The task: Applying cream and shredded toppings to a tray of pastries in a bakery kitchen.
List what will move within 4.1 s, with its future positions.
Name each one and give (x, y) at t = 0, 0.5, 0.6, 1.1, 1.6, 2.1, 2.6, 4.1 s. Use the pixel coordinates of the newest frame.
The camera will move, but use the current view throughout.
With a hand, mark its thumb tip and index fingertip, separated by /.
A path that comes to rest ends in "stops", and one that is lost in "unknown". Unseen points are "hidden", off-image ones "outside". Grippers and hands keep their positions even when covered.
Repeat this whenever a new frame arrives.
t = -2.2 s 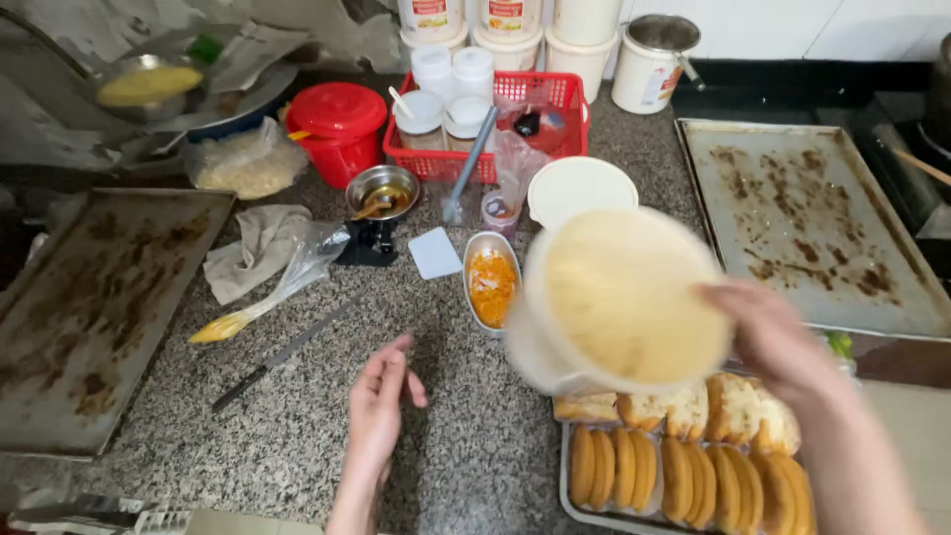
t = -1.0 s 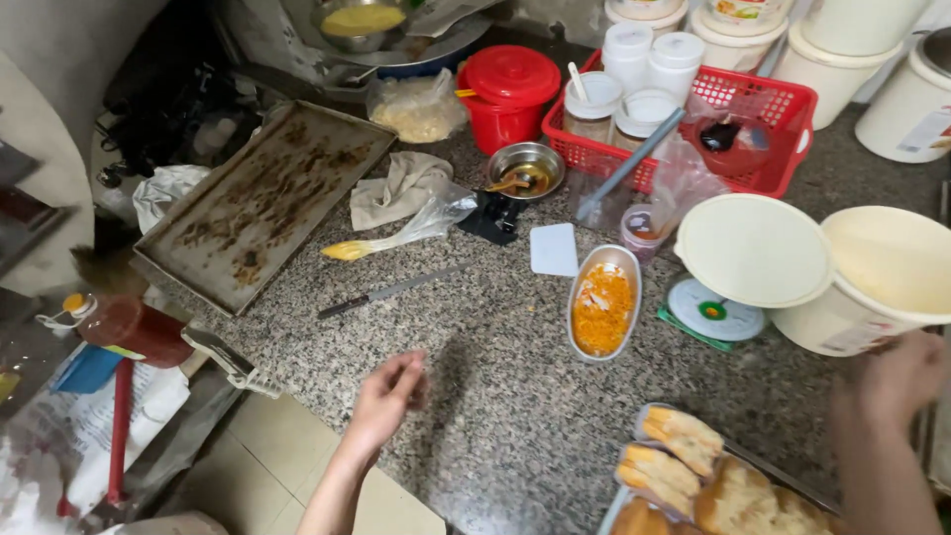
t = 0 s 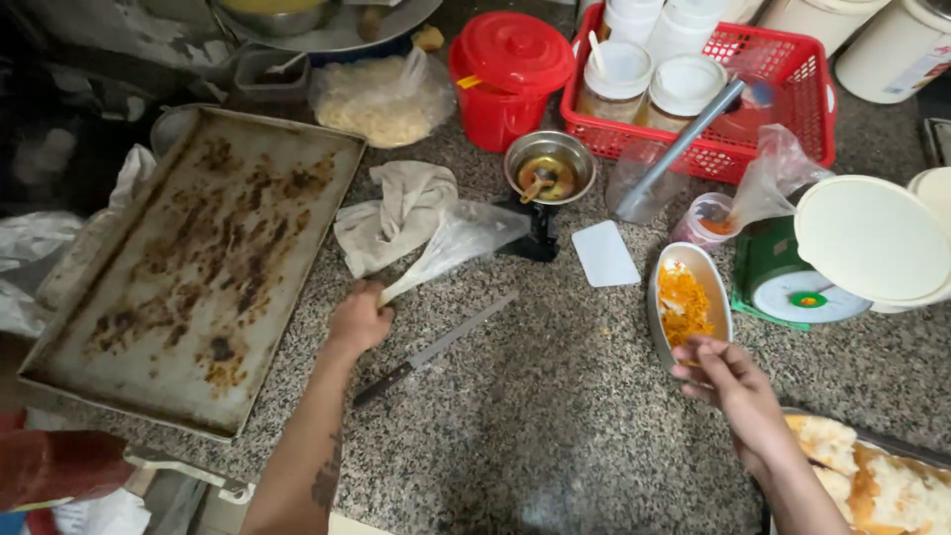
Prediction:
clear piping bag of yellow cream: (419, 270) (470, 266) (522, 282) (816, 459) outside outside outside outside
metal tray of pastries: (869, 483) (869, 483) (869, 483) (869, 483) (853, 519) (791, 488) (823, 517) (796, 520)
left hand: (383, 313)/(381, 300) (504, 268)/(513, 300) (546, 283)/(553, 317) (698, 373)/(739, 447) (721, 459)/(774, 532) outside outside (730, 486)/(773, 530)
right hand: (707, 351)/(687, 343) (657, 334)/(631, 327) (676, 335)/(650, 327) outside/(941, 424) outside outside outside/(930, 510) outside

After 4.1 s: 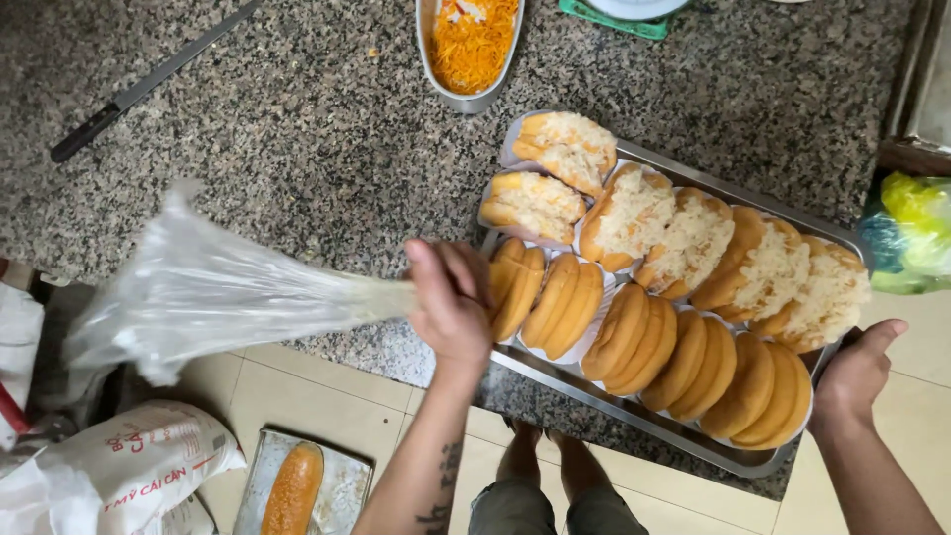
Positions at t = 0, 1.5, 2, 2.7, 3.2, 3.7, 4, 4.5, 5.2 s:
clear piping bag of yellow cream: (319, 300) (344, 362) (386, 321) (353, 359) (347, 372) (465, 414) (508, 374) (492, 380) (469, 410)
metal tray of pastries: (666, 300) (657, 292) (653, 293) (651, 284) (652, 281) (632, 278) (630, 280) (632, 273) (633, 265)
left hand: (407, 248)/(474, 300) (429, 312)/(494, 357) (501, 283)/(541, 330) (483, 318)/(515, 351) (456, 318)/(503, 360) (562, 362)/(620, 409) (631, 339)/(666, 381) (637, 355)/(663, 402) (608, 383)/(641, 424)
right hand: (905, 328)/(838, 327) (894, 325)/(822, 324) (899, 330)/(822, 324) (889, 325)/(823, 317) (892, 321)/(825, 316) (887, 315)/(809, 310) (891, 315)/(813, 310) (889, 310)/(807, 307) (892, 313)/(814, 302)

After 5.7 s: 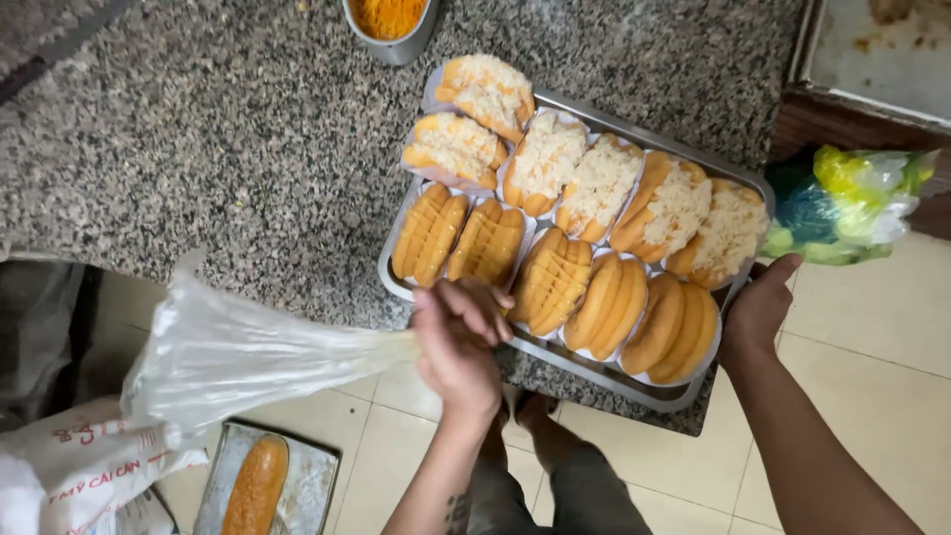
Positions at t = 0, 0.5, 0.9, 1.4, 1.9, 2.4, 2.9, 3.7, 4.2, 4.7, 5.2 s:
clear piping bag of yellow cream: (327, 354) (442, 343) (461, 319) (438, 340) (430, 368) (415, 380) (532, 363) (499, 369) (515, 405) (490, 395) (507, 383)
metal tray of pastries: (576, 239) (588, 238) (592, 236) (601, 234) (585, 239) (581, 236) (599, 230) (591, 234) (595, 237) (588, 235) (580, 232)
left hand: (415, 294)/(475, 332) (525, 306)/(601, 350) (584, 287)/(633, 334) (550, 293)/(602, 338) (533, 322)/(593, 361) (502, 320)/(565, 356) (625, 327)/(686, 366) (610, 320)/(654, 365) (661, 374)/(691, 423) (599, 346)/(644, 384) (582, 346)/(638, 390)
right hand: (796, 258)/(736, 265) (788, 242)/(728, 250) (785, 237)/(727, 250) (789, 233)/(735, 247) (786, 243)/(731, 254) (778, 248)/(730, 256) (779, 240)/(721, 252) (775, 245)/(715, 256) (776, 244)/(719, 252) (780, 240)/(725, 248) (769, 243)/(713, 251)

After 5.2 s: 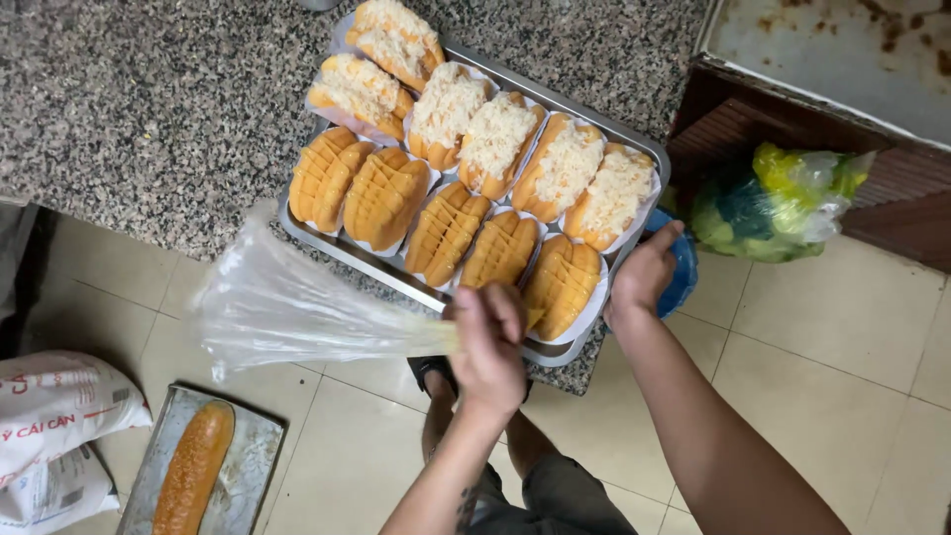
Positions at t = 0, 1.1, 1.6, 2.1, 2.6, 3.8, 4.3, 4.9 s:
clear piping bag of yellow cream: (379, 324) (228, 425) (148, 416) (121, 441) (108, 407) outside (45, 34) outside
metal tray of pastries: (475, 187) (508, 190) stops
left hand: (456, 290)/(515, 340) (318, 365)/(404, 407) outside outside (36, 494)/outside outside outside/(4, 158) (132, 37)/(164, 16)
right hand: (676, 221)/(631, 233) (692, 229)/(661, 225) (432, 399)/(402, 379) (348, 484)/(338, 472) (419, 373)/(408, 409) outside outside outside

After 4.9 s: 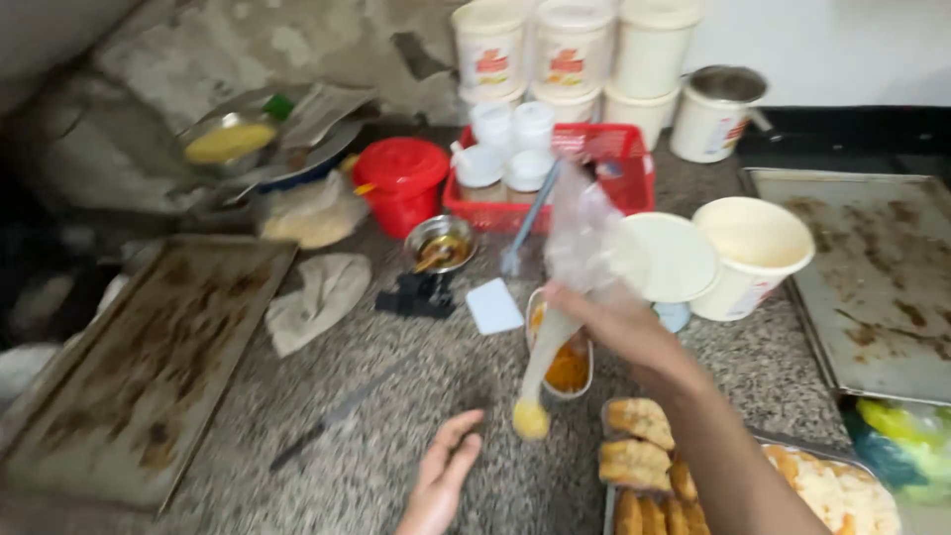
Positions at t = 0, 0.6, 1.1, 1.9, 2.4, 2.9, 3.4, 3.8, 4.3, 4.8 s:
cream plastic bucket of shredded topping: (746, 256) (746, 256) (746, 256) (746, 256) (746, 256) (775, 248) outside outside outside outside
clear piping bag of yellow cream: (565, 312) (713, 98) (618, 155) stops
metal tray of pastries: (736, 490) (736, 490) (736, 490) (736, 490) (736, 490) (736, 490) (736, 490) (736, 490) (720, 501) outside
left hand: (472, 444)/(479, 421) (416, 433)/(431, 417) (422, 417)/(432, 406) (484, 403)/(472, 359) (461, 420)/(452, 392) (408, 484)/(401, 455) (484, 519)/(486, 494) outside outside outside
right hand: (554, 291)/(555, 304) (702, 71)/(738, 72) (635, 160)/(634, 156) (552, 304)/(519, 309) (780, 262)/(765, 270) (798, 265)/(796, 271) outside outside outside outside

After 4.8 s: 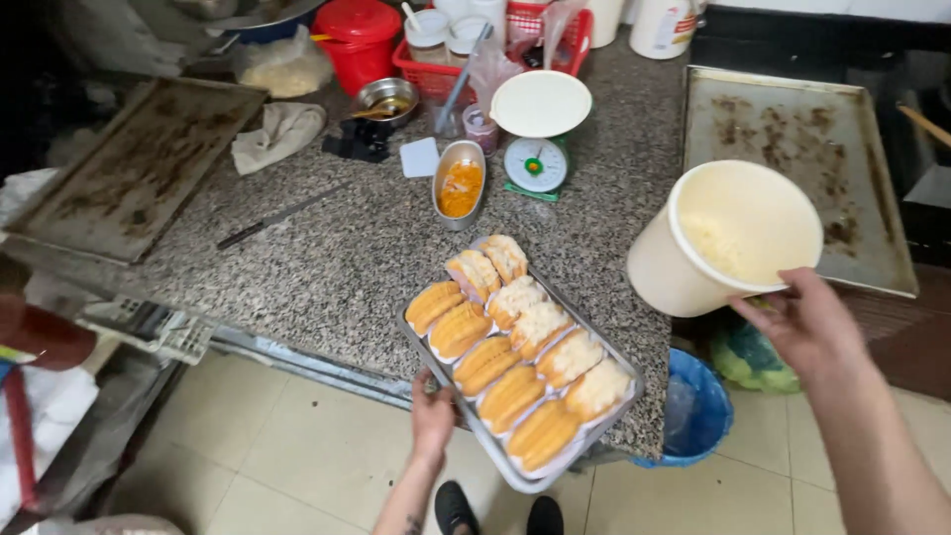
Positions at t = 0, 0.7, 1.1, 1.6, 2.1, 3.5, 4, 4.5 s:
cream plastic bucket of shredded topping: (725, 239) (635, 284) stops
metal tray of pastries: (520, 361) (478, 361) (475, 360) (470, 354) stops
pinch of pale shredded topping: hidden hidden hidden hidden hidden (418, 252) (424, 274) (426, 279)
left hand: (446, 394)/(430, 370) (386, 348)/(397, 348) (394, 347)/(399, 346) (418, 328)/(413, 310) (452, 318)/(454, 304) (414, 262)/(417, 250) (410, 279)/(419, 274) (405, 285)/(413, 278)
right hand: (787, 277)/(784, 270) (707, 296)/(702, 301) (699, 276)/(711, 289) (619, 292)/(615, 279) (638, 270)/(631, 273) (423, 261)/(425, 244) (441, 272)/(436, 273) (447, 276)/(441, 276)

